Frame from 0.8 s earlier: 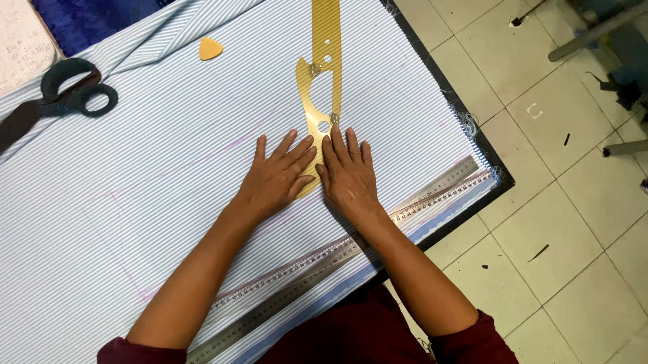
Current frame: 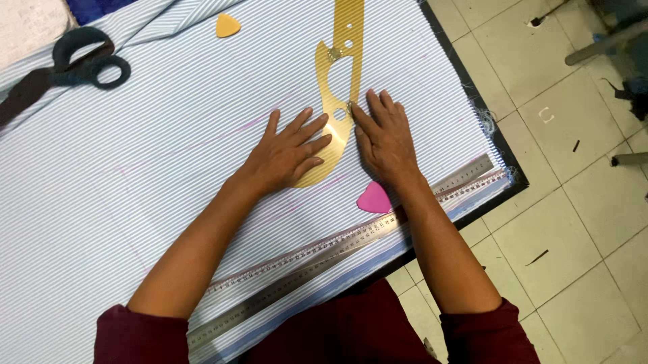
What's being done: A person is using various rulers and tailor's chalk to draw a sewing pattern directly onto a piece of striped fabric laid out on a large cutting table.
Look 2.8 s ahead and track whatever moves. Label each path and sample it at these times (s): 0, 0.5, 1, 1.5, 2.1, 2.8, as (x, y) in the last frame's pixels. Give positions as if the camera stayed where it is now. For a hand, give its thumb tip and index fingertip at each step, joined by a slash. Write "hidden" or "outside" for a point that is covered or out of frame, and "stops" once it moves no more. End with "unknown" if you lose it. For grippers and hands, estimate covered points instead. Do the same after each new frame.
left hand: (322, 161)/(331, 138) (329, 167)/(338, 142) (331, 170)/(340, 145) (330, 170)/(340, 145) (331, 173)/(336, 137) (333, 171)/(349, 132)

